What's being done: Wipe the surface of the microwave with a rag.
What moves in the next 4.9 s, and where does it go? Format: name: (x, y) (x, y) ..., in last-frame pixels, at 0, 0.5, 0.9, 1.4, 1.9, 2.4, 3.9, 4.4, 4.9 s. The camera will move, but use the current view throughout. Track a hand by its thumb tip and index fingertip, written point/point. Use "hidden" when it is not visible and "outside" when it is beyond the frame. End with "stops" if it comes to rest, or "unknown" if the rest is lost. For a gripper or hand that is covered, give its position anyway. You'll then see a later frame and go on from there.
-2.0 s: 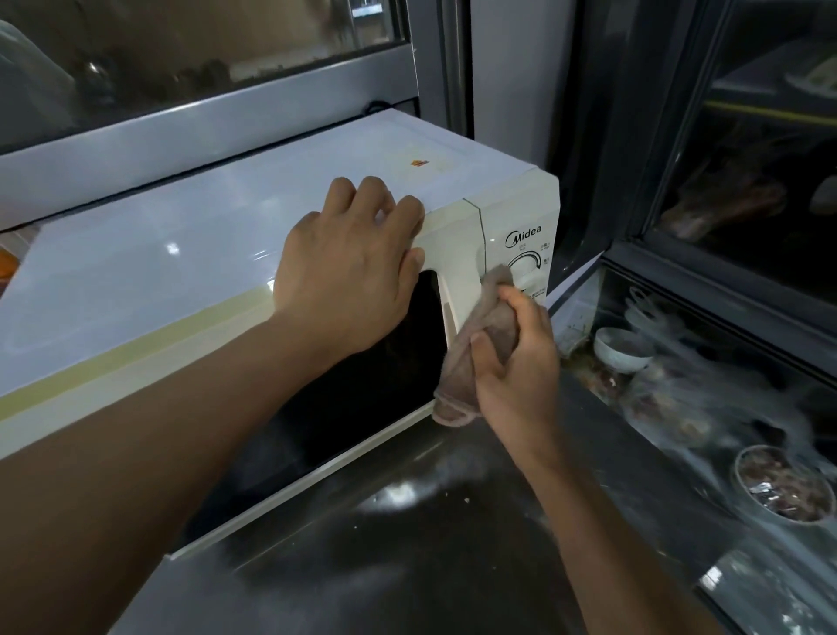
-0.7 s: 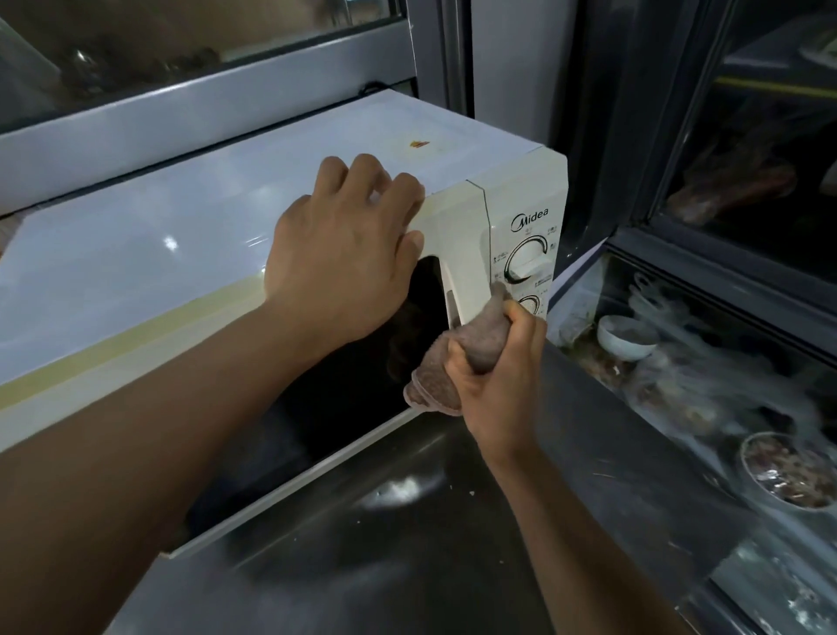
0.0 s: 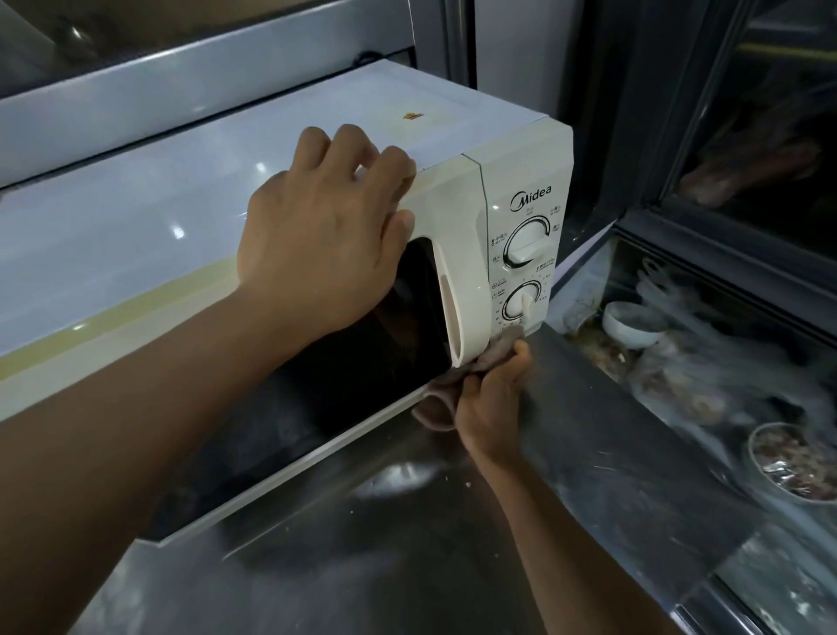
brownish-pink rag: (460, 380) (461, 388) (559, 314) (561, 217) (546, 309) (521, 358) (429, 267) (455, 354) (435, 377)
left hand: (400, 201)/(391, 164) (399, 203)/(392, 163) (399, 209)/(392, 170) (398, 205)/(390, 176) (402, 206)/(393, 170) (399, 205)/(391, 165) (144, 307)/(206, 274) (168, 319)/(213, 264) (162, 315)/(212, 265)
right hand: (483, 379)/(510, 339) (491, 365)/(507, 342) (573, 296)/(596, 257) (568, 181)/(566, 152) (545, 287)/(546, 253) (529, 335)/(538, 311) (449, 253)/(472, 210) (458, 351)/(494, 331) (453, 369)/(474, 338)

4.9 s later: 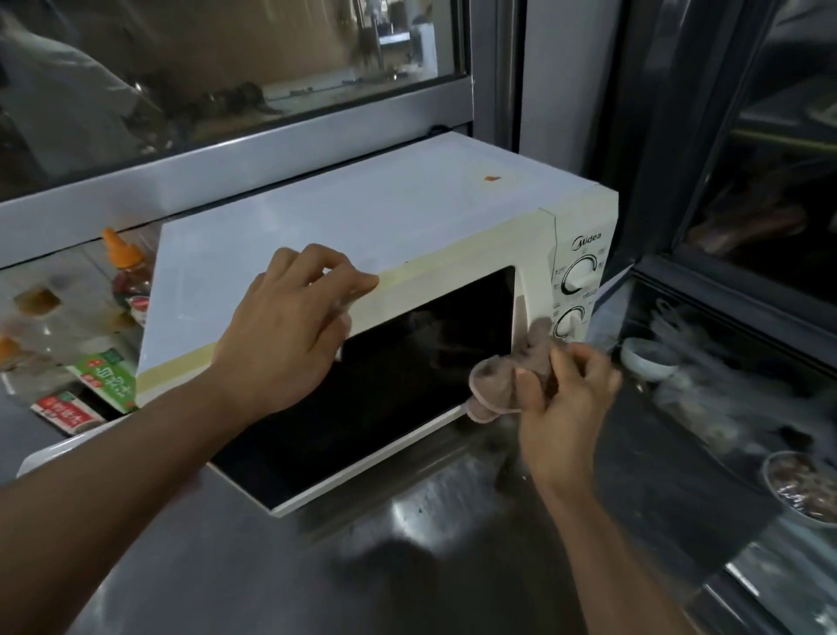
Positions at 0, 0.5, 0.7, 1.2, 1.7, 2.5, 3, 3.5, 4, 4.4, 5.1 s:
brownish-pink rag: (510, 374) (367, 363) (420, 334) (361, 355) (353, 357) (203, 429) (174, 449) (191, 472) (397, 371) (469, 328) (461, 387)
left hand: (341, 309)/(369, 278) (324, 317)/(371, 276) (315, 303)/(357, 267) (230, 334)/(280, 307) (195, 348)/(225, 346) (87, 410)/(154, 362) (89, 407)/(163, 361) (144, 363)/(184, 348) (306, 312)/(353, 281) (319, 307)/(356, 286) (322, 303)/(361, 280)
right hand: (526, 368)/(542, 345) (385, 348)/(395, 317) (446, 317)/(445, 278) (370, 338)/(381, 287) (364, 353)/(377, 310) (221, 417)/(214, 364) (188, 439)/(179, 399) (210, 437)/(213, 408) (422, 346)/(424, 312) (496, 320)/(503, 278) (467, 389)/(497, 350)

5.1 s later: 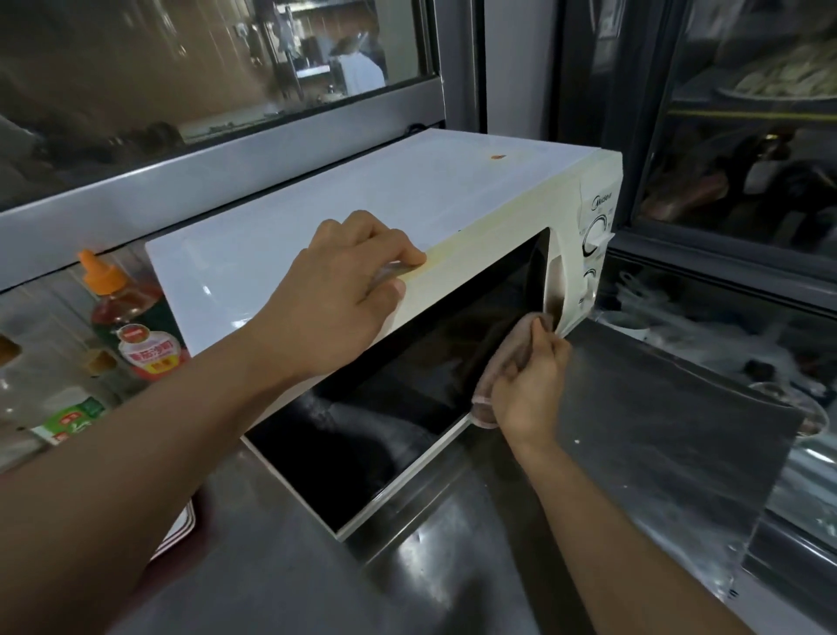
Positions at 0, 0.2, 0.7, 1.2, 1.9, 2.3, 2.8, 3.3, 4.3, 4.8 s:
brownish-pink rag: (506, 363) (487, 305) (479, 375) (464, 416) (431, 454) (361, 409) (333, 474) (347, 529) (287, 498) (323, 550)
left hand: (398, 275)/(422, 252) (397, 277)/(423, 251) (397, 277)/(423, 253) (397, 276)/(423, 254) (312, 334)/(342, 302) (308, 332)/(347, 297) (219, 372)/(268, 343) (214, 376)/(270, 343) (214, 395)/(258, 345) (209, 398)/(262, 343)
right hand: (514, 362)/(534, 320) (509, 306)/(530, 251) (489, 373)/(512, 329) (473, 409)/(494, 373) (448, 445)/(456, 426) (371, 407)/(390, 367) (347, 456)/(367, 427) (361, 505)/(378, 484) (292, 489)/(312, 486) (335, 541)/(337, 536)

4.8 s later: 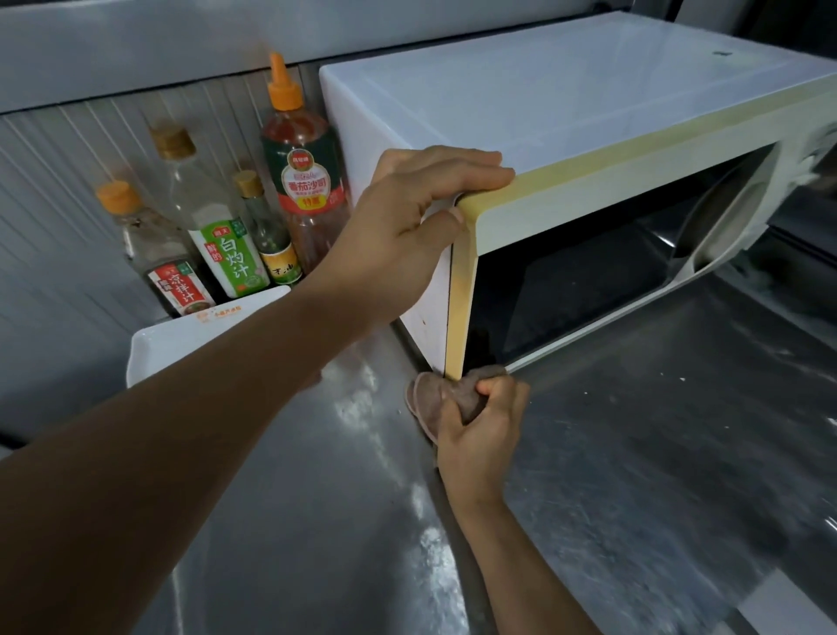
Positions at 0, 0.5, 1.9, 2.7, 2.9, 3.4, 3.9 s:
brownish-pink rag: (449, 398) (510, 376) (570, 354) (430, 448) (450, 461) (541, 398) (524, 314)
left hand: (442, 217)/(506, 174) (588, 144)/(601, 142) (617, 136)/(611, 131) (511, 190)/(543, 173) (484, 212)/(522, 177) (239, 248)/(283, 194) (154, 298)/(206, 222)
right hand: (454, 396)/(471, 388) (528, 367)/(547, 349) (601, 332)/(608, 324) (454, 418)/(456, 404) (463, 430)/(460, 397) (562, 374)/(528, 299) (583, 285)/(533, 192)

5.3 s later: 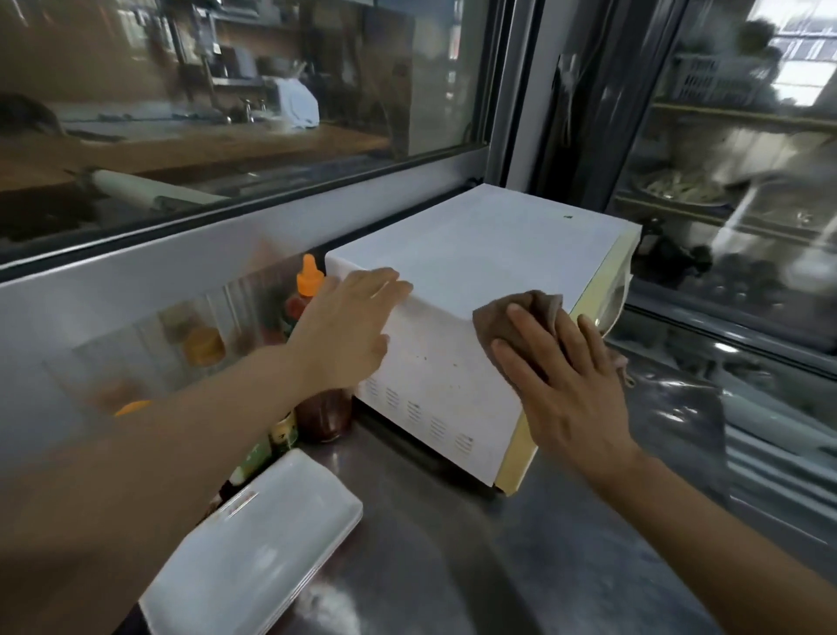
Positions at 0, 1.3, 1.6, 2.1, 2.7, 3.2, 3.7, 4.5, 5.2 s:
brownish-pink rag: (521, 321) (454, 365) (423, 348) (403, 322) (398, 291) (401, 330) (422, 336) (480, 455) (515, 455)
left hand: (388, 331)/(410, 274) (359, 302)/(397, 261) (353, 291)/(367, 263) (340, 288)/(374, 253) (323, 306)/(366, 248) (329, 312)/(370, 256) (364, 321)/(387, 259) (379, 343)/(401, 265) (382, 349)/(398, 271)
right hand: (535, 365)/(503, 338) (442, 390)/(423, 364) (417, 378)/(394, 346) (394, 350)/(372, 322) (380, 330)/(358, 294) (392, 356)/(366, 325) (419, 363)/(392, 328) (486, 485)/(444, 447) (514, 479)/(487, 432)

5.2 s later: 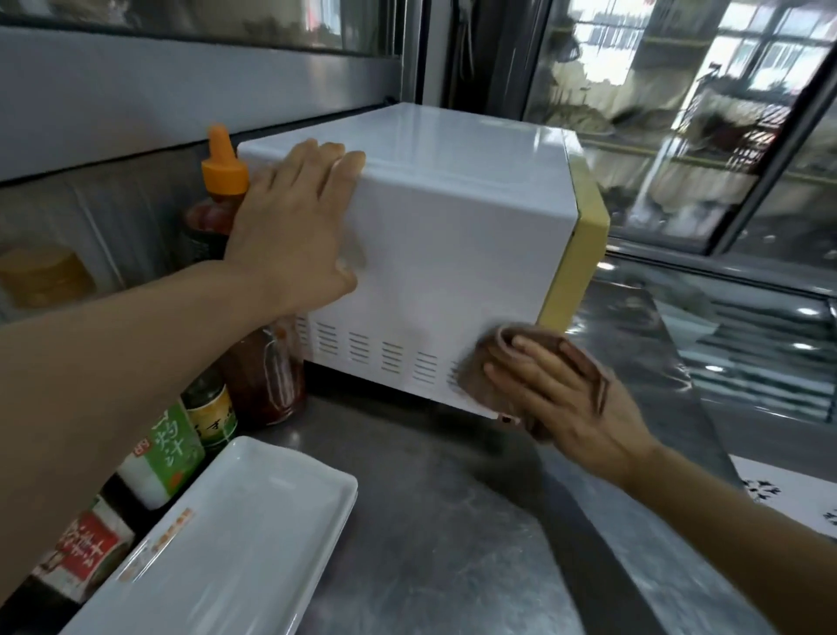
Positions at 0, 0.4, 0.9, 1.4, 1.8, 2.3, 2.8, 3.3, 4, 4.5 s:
brownish-pink rag: (526, 369) (519, 378) (394, 325) (386, 331) (361, 304) (363, 344) (399, 360) (469, 389) (507, 400) (438, 373)
left hand: (346, 271)/(354, 155) (345, 270)/(355, 156) (314, 250)/(361, 144) (304, 238)/(362, 141) (304, 236)/(358, 137) (306, 241)/(358, 138) (315, 238)/(358, 136) (321, 245)/(357, 138) (330, 250)/(356, 143) (396, 270)/(423, 160)
right hand: (525, 399)/(493, 349) (516, 407)/(485, 367) (401, 353)/(369, 316) (392, 360)/(357, 334) (361, 345)/(325, 302) (367, 387)/(327, 357) (420, 400)/(364, 371) (486, 410)/(432, 395) (509, 420)/(470, 409) (445, 399)/(403, 375)

